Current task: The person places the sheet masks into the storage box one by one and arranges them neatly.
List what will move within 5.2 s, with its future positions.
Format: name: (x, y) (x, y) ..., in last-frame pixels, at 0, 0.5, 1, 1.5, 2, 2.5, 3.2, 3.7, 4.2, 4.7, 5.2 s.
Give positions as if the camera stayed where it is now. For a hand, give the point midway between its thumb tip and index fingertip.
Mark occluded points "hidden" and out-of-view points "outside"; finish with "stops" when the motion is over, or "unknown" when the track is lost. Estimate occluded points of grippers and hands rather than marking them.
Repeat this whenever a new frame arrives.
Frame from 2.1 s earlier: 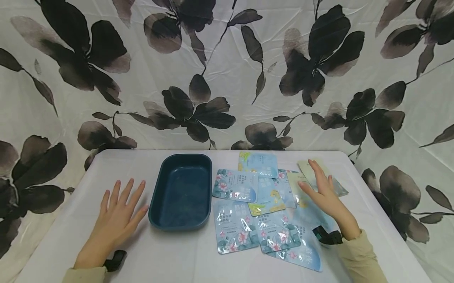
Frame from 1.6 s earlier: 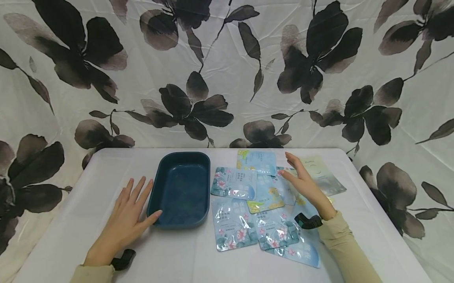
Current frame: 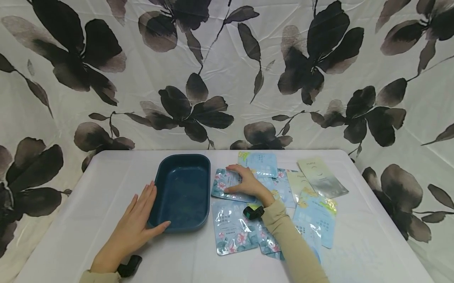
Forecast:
blue sheet mask packet with pink flowers: (233, 186) (234, 186) (234, 188) (236, 188) (239, 192) (240, 193) (240, 189) (240, 179) (234, 169) (221, 169) (203, 177)
right hand: (220, 178) (219, 183) (220, 183) (224, 181) (231, 177) (235, 180) (237, 176) (240, 166) (238, 158) (228, 158) (211, 167)

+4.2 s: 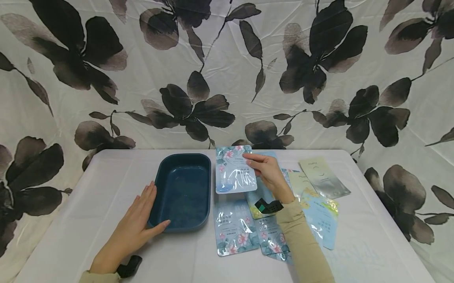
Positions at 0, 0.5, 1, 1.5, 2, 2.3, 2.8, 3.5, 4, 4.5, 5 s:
blue sheet mask packet with pink flowers: (236, 169) (222, 169) (204, 177) (190, 187) (181, 184) (182, 187) (180, 190) stops
right hand: (239, 158) (229, 158) (212, 167) (199, 175) (188, 173) (186, 177) (182, 178) (185, 177) (192, 166) (209, 152) (235, 143)

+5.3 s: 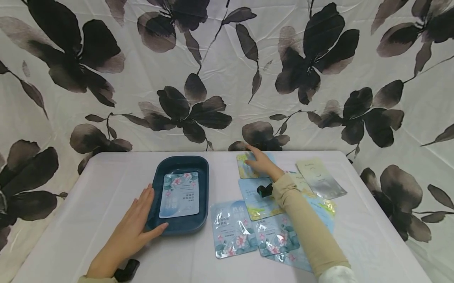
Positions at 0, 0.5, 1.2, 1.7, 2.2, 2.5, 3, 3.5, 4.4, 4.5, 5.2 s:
blue sheet mask packet with yellow flowers: (257, 166) (257, 167) (253, 174) (252, 182) (249, 193) (247, 201) (244, 208) (244, 209) (246, 213) stops
right hand: (240, 152) (238, 161) (234, 170) (233, 182) (229, 194) (227, 201) (225, 209) (224, 205) (233, 201) (234, 201) (240, 197)

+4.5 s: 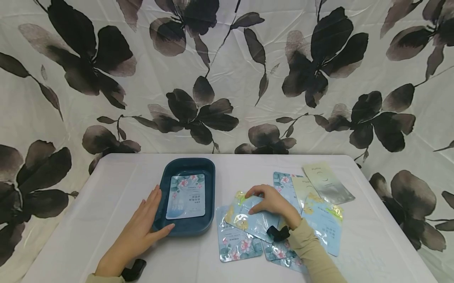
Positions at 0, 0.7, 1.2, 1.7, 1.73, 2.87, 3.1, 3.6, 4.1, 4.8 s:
blue sheet mask packet with yellow flowers: (253, 215) (255, 213) (251, 203) (248, 191) (247, 189) (207, 183) (200, 184) (188, 190) (185, 193) (185, 195)
right hand: (240, 204) (246, 199) (247, 191) (246, 180) (246, 179) (210, 171) (203, 172) (192, 179) (187, 181) (188, 181)

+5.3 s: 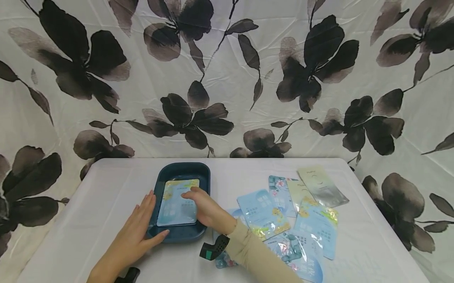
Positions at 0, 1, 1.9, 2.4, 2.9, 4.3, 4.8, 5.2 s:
right hand: (182, 191) (191, 192) (248, 177) (265, 178) (263, 189) (254, 202) (251, 200) (253, 195)

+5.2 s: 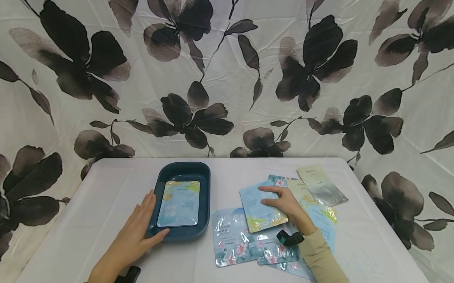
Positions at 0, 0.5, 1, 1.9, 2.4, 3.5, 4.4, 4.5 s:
blue sheet mask packet with yellow flowers: (263, 206) (259, 202) (259, 202) (254, 193) (250, 187) (205, 185) (182, 193) (180, 196)
right hand: (253, 194) (253, 191) (252, 189) (253, 184) (248, 176) (206, 171) (183, 181) (181, 183)

